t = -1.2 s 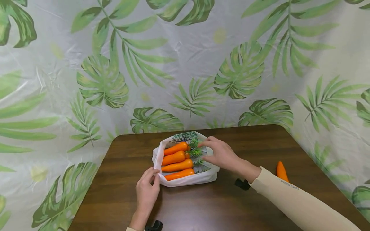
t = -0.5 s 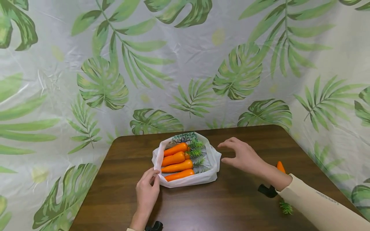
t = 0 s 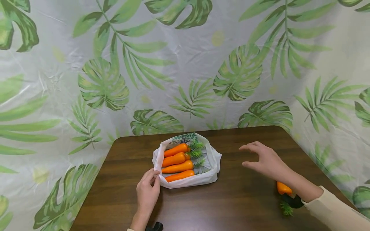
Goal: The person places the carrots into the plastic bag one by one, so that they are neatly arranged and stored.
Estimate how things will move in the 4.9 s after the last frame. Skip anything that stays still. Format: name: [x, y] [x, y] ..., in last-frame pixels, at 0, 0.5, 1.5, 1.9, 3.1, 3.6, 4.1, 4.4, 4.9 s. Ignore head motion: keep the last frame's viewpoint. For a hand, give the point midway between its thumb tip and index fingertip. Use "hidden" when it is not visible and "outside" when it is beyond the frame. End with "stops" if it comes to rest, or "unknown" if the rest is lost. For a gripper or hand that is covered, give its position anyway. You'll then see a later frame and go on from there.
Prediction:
orange carrot with green top: [283, 184] [283, 184] [282, 178] [280, 178] [279, 176] [277, 174] [271, 168] [264, 164] [251, 161]
right hand: [242, 156] [262, 165] [277, 182] [275, 184] [283, 179] [283, 175] [277, 169] [271, 166] [258, 162]

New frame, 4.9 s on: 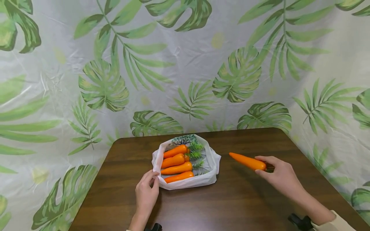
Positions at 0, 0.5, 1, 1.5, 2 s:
orange carrot with green top: [249, 162] [234, 160] [220, 160] [205, 164] [190, 166]
right hand: [257, 163] [241, 161] [228, 161] [214, 164] [198, 164]

